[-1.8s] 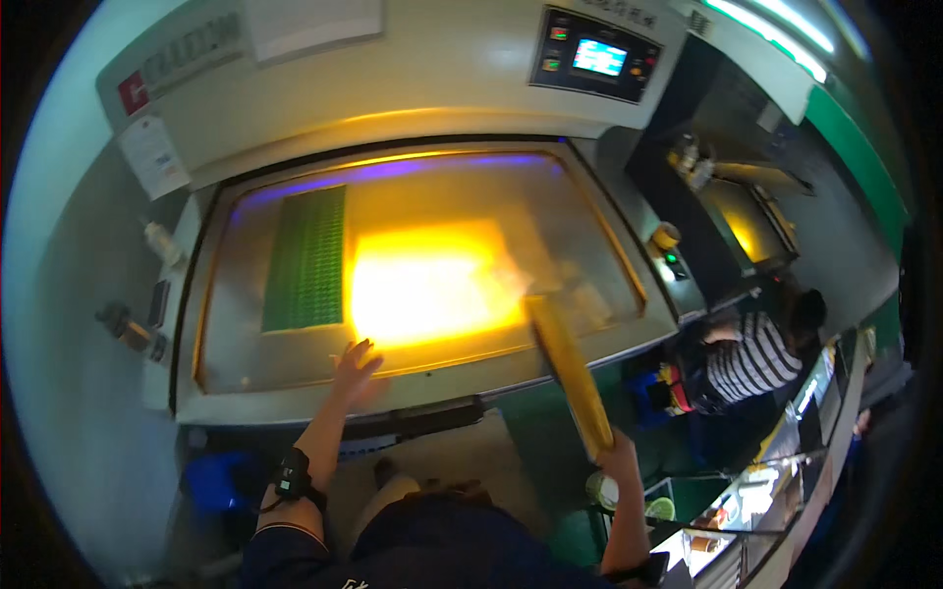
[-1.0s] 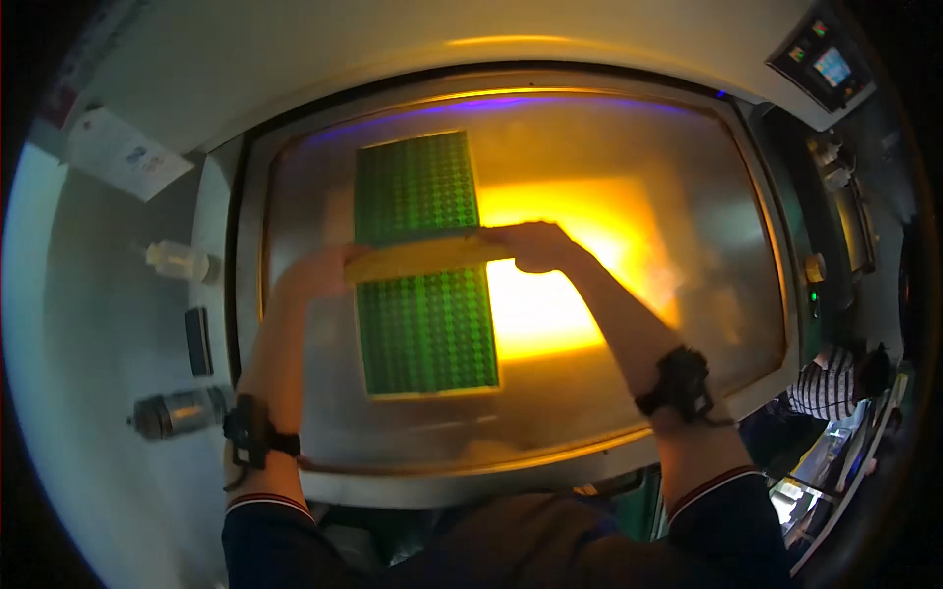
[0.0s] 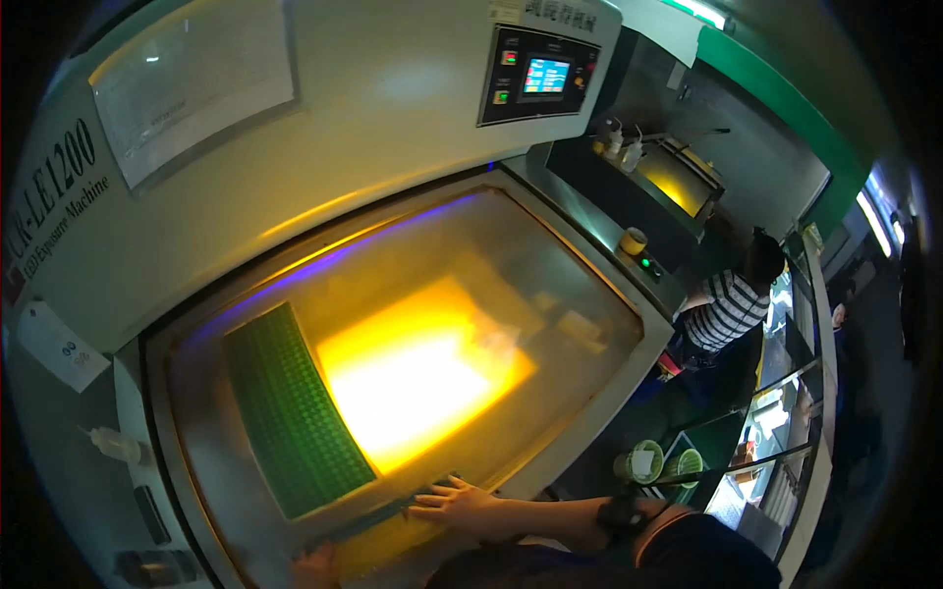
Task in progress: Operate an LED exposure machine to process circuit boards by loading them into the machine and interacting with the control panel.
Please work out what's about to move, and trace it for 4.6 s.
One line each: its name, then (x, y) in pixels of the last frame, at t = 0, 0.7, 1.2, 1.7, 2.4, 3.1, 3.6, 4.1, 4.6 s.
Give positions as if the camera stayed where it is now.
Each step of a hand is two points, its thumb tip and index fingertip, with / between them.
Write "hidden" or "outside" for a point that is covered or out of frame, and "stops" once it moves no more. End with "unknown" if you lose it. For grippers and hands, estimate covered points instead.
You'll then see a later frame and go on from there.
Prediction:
yellow taped squeegee: (386, 533) (302, 411) (258, 312) (315, 410) (410, 466) (429, 489) (259, 352) (434, 444) (405, 458)
left hand: (323, 561)/(326, 537) (256, 446)/(260, 426) (221, 345)/(228, 326) (262, 445)/(262, 430) (386, 541)/(375, 509) (387, 561)/(379, 525) (238, 420)/(227, 400) (370, 502)/(369, 476) (362, 514)/(356, 480)
right hand: (446, 520)/(415, 510) (360, 388)/(332, 389) (321, 291)/(292, 282) (362, 398)/(343, 392) (625, 293)/(643, 274) (603, 343)/(613, 316) (566, 512)/(591, 481) (525, 485)/(550, 442) (447, 453)/(419, 441)

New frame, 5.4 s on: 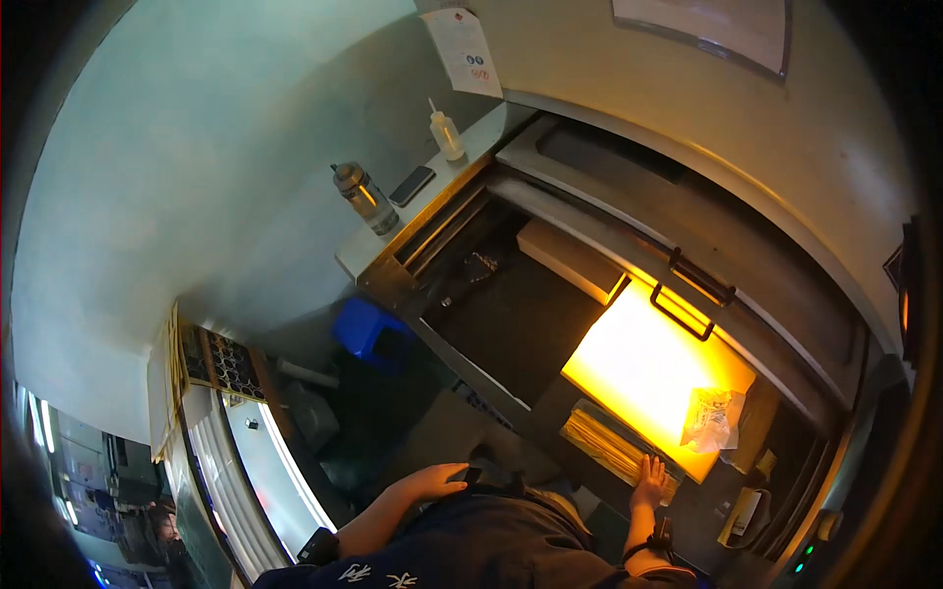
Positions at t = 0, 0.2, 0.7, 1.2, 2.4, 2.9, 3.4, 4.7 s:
yellow taped squeegee: (616, 449) (601, 436) hidden hidden hidden hidden hidden hidden
grey-faced circuit board: hidden (607, 225) (607, 225) hidden (589, 313) (576, 336) (415, 542) hidden
wide green circuit board with grid pattern: hidden hidden hidden hidden hidden hidden (208, 546) (262, 570)
lower exposure frame with clear lid: (663, 265) (663, 265) (617, 283) (496, 283) (818, 371) stops
left hand: (467, 486)/(467, 465) (464, 466)/(470, 443) (414, 394)/(428, 382) (390, 242)/(420, 221) (387, 116)/(415, 105) (414, 149)/(442, 138) (442, 440)/(475, 443) outside
right hand: (646, 478)/(646, 458) (610, 448)/(632, 420) (563, 446)/(586, 458) (531, 447)/(555, 460) (582, 381)/(617, 392) (564, 415)/(567, 423) (368, 512)/(377, 511) (327, 493)/(339, 491)

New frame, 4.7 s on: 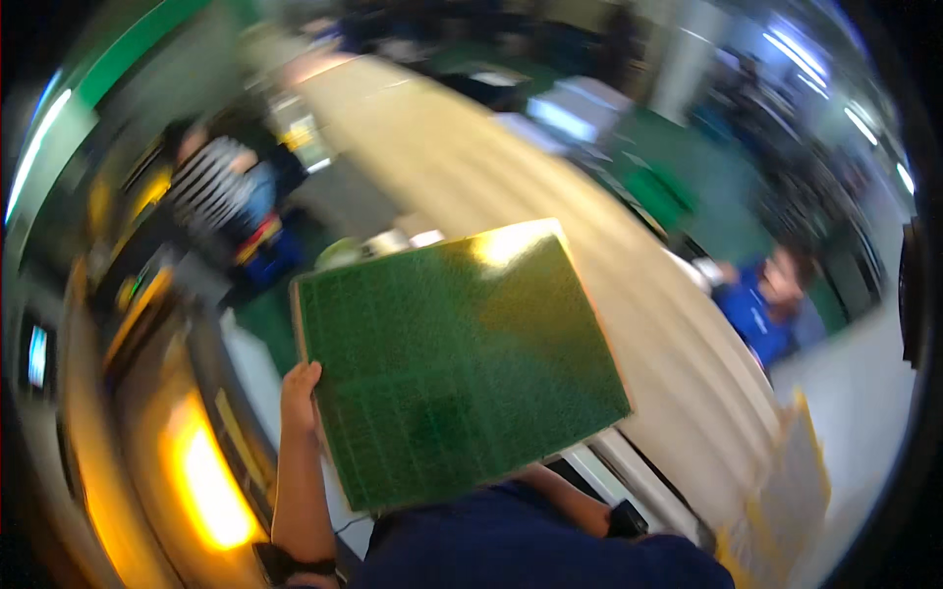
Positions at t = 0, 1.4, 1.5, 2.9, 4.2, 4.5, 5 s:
wide green circuit board with grid pattern: (460, 365) (241, 577) stops
lower exposure frame with clear lid: (91, 427) (155, 553) (156, 554) (204, 487) (189, 490) stops
left hand: (314, 368)/(323, 372) (274, 552)/(266, 564) (273, 552)/(265, 565) (252, 498)/(250, 524) (249, 469)/(257, 514) (245, 429)/(245, 456) (241, 435)/(246, 447)
right hand: (483, 462)/(478, 460) (89, 456)/(70, 451) (92, 456)/(75, 452) (118, 387)/(112, 392) (140, 400)/(138, 405) (234, 364)/(237, 369) (286, 373)/(287, 372)

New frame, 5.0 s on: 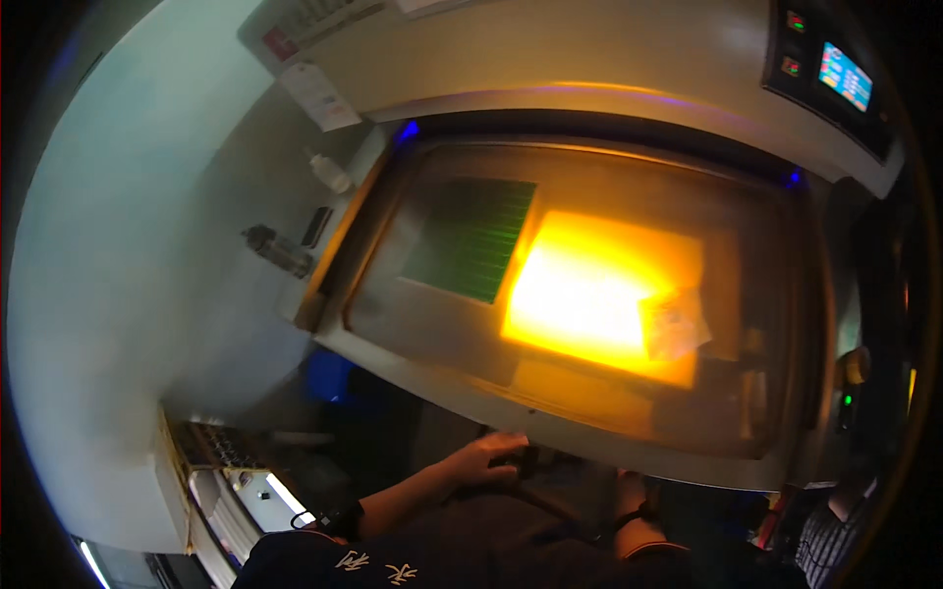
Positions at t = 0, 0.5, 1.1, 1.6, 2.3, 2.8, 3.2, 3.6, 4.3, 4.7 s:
yellow taped squeegee: (582, 395) (511, 424) (410, 455) (410, 307) (482, 172) (392, 312) (412, 352) (483, 224) (514, 205) (468, 358)
lower exposure frame with clear lid: (567, 294) (535, 285) (570, 292) stops
left hand: (513, 471)/(520, 443) (422, 486)/(427, 470) (393, 460)/(412, 450) (392, 325)/(411, 304) (434, 175)/(452, 159) (369, 344)/(393, 324) (384, 372)/(407, 350) (435, 234)/(457, 222) (466, 215)/(479, 200) (409, 359)/(425, 339)
right hand: (614, 467)/(619, 464) (592, 456)/(600, 446) (499, 484)/(491, 470) (489, 355)/(477, 328) (520, 186)/(507, 166) (458, 375)/(452, 344) (475, 403)/(474, 371) (541, 248)/(525, 228) (555, 230)/(553, 213) (511, 398)/(499, 361)

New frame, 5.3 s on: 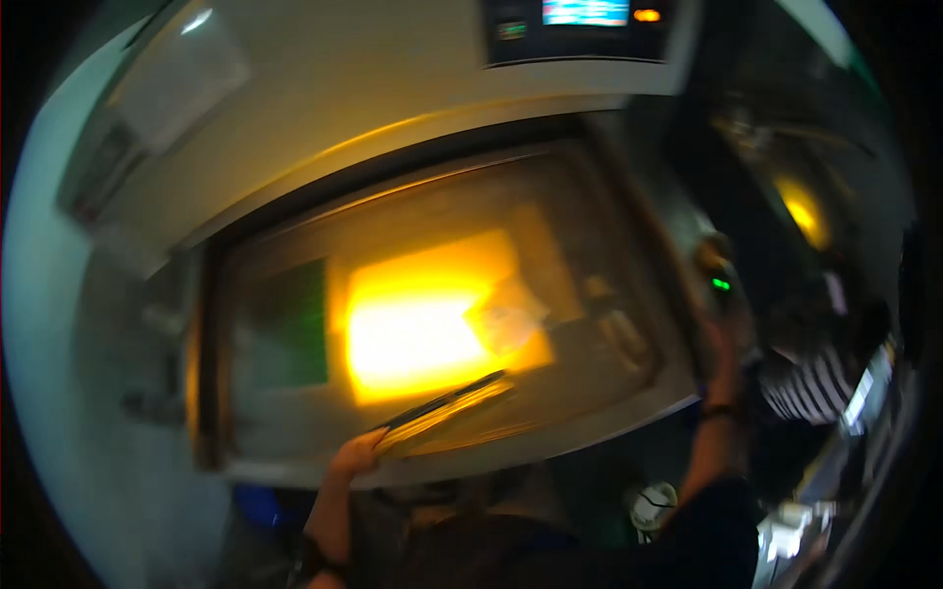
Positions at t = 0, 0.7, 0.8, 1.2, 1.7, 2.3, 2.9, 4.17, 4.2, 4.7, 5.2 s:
yellow taped squeegee: (439, 412) (438, 436) (409, 459) (309, 362) (304, 268) (333, 390) (432, 405) hidden hidden (407, 416) (407, 416)
narrow green circuit board with oval pattern: hidden hidden hidden hidden hidden hidden hidden hidden hidden (185, 456) (234, 391)
upper exposure frame with clear lid: hidden hidden hidden hidden hidden (167, 262) (167, 262) (396, 280) (399, 277) (339, 230) (339, 230)
left hand: (377, 454)/(386, 427) (371, 477)/(376, 446) (349, 484)/(359, 455) (258, 381)/(267, 362) (245, 284)/(261, 270) (290, 422)/(292, 395) (379, 439)/(380, 407) (293, 496)/(301, 513) (284, 495)/(291, 512) (182, 421)/(224, 423) (303, 453)/(292, 425)
right hand: (704, 305)/(730, 287) (522, 392)/(513, 362) (461, 460)/(441, 435) (339, 350)/(321, 336) (336, 262)/(318, 251) (364, 396)/(341, 375) (480, 540)/(484, 541) (524, 523)/(530, 523) (520, 523)/(527, 524) (463, 480)/(469, 485) (339, 423)/(364, 391)

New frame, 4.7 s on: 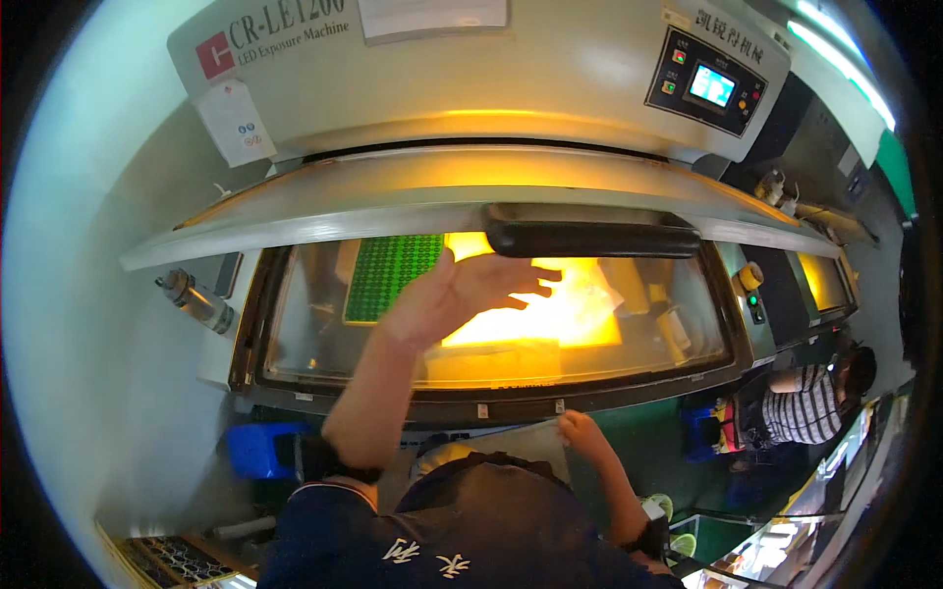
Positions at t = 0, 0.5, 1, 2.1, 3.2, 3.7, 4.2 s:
narrow green circuit board with oval pattern: (390, 277) (382, 269) (456, 307) outside outside hidden hidden
beige drilled circuit board: hidden hidden hidden outside (554, 361) (396, 275) (395, 276)
left hand: (435, 228)/(512, 239) (390, 372)/(382, 343) (378, 367)/(380, 339) outside (431, 367)/(448, 348) (399, 340)/(407, 344) (409, 349)/(407, 328)
right hand: (561, 420)/(560, 429) (444, 349)/(477, 324) (461, 387)/(471, 394) outside (416, 559)/(423, 549) (463, 470)/(467, 461) (496, 408)/(493, 403)

